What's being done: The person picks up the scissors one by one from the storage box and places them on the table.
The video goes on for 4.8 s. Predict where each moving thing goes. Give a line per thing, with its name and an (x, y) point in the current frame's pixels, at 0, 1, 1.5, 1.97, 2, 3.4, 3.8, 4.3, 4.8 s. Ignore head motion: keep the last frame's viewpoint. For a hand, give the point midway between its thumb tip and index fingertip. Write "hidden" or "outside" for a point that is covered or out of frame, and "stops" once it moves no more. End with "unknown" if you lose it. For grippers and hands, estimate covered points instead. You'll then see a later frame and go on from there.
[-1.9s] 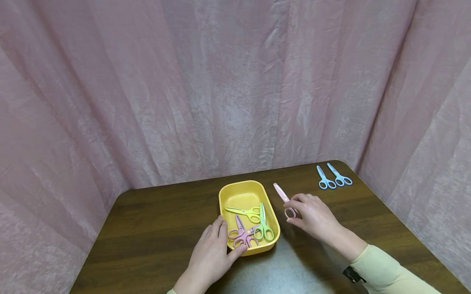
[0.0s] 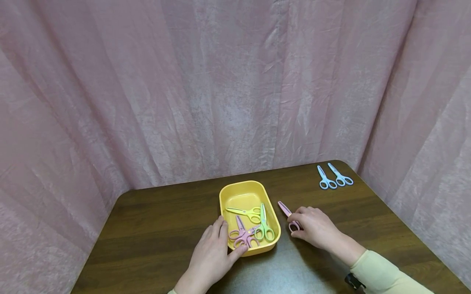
pink scissors: (290, 216) (290, 217) (290, 217) (291, 217) (291, 217) (293, 210) (296, 205) (299, 197) (302, 191)
right hand: (287, 229) (287, 231) (288, 235) (290, 238) (290, 238) (290, 229) (291, 222) (294, 213) (296, 206)

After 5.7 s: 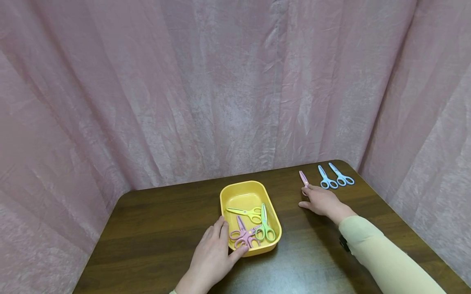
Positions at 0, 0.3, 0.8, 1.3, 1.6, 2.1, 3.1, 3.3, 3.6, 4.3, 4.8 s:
right hand: (298, 197) (299, 195) (299, 194) (301, 193) (301, 193) (302, 193) (298, 189) (295, 189) (291, 191) (284, 194) (276, 198)

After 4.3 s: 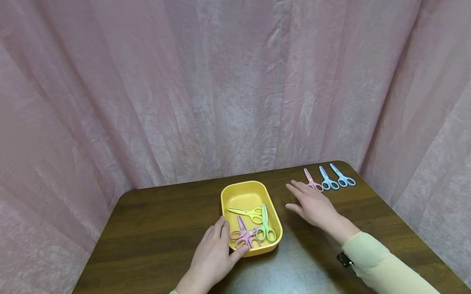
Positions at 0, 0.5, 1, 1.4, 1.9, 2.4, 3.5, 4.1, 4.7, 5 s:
green scissors: (266, 225) (266, 225) (266, 225) (266, 225) (266, 225) (266, 225) (266, 225) (264, 209) stops
right hand: (285, 194) (277, 198) (265, 210) (258, 217) (253, 224) (251, 230) (251, 235) (252, 238) (256, 237) (256, 235)

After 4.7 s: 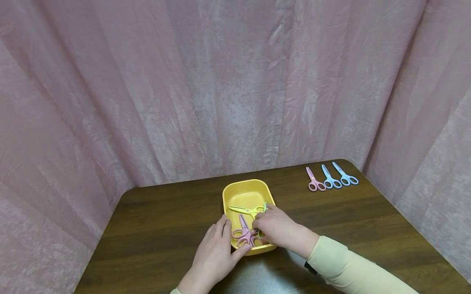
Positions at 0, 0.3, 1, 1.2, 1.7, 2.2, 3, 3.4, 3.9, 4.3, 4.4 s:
green scissors: (266, 207) (265, 208) (265, 208) (262, 208) (256, 210) (258, 210) (255, 212) (255, 212) (253, 211) stops
right hand: (258, 236) (258, 233) (258, 230) (257, 234) (256, 233) (256, 232) (256, 233) (255, 234) (255, 231) (253, 228) (252, 227)

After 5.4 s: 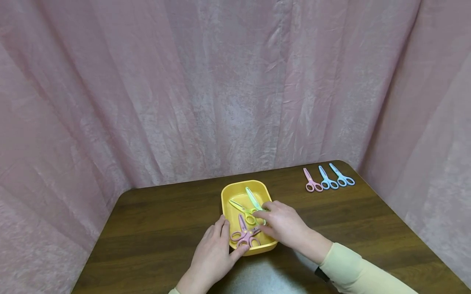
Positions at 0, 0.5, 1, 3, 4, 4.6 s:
green scissors: (257, 204) (260, 201) (273, 196) (295, 211) stops
right hand: (254, 221) (257, 219) (270, 213) (290, 226) (290, 228) (292, 230)

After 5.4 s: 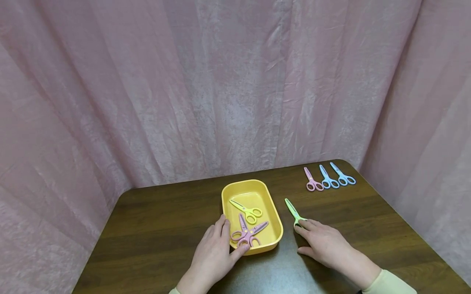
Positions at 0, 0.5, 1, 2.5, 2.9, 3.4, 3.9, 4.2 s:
green scissors: (297, 216) (296, 215) (295, 212) (290, 199) (290, 196) (290, 191) (290, 187) (290, 184)
right hand: (294, 238) (292, 237) (291, 232) (285, 217) (285, 213) (285, 208) (284, 202) (285, 199)

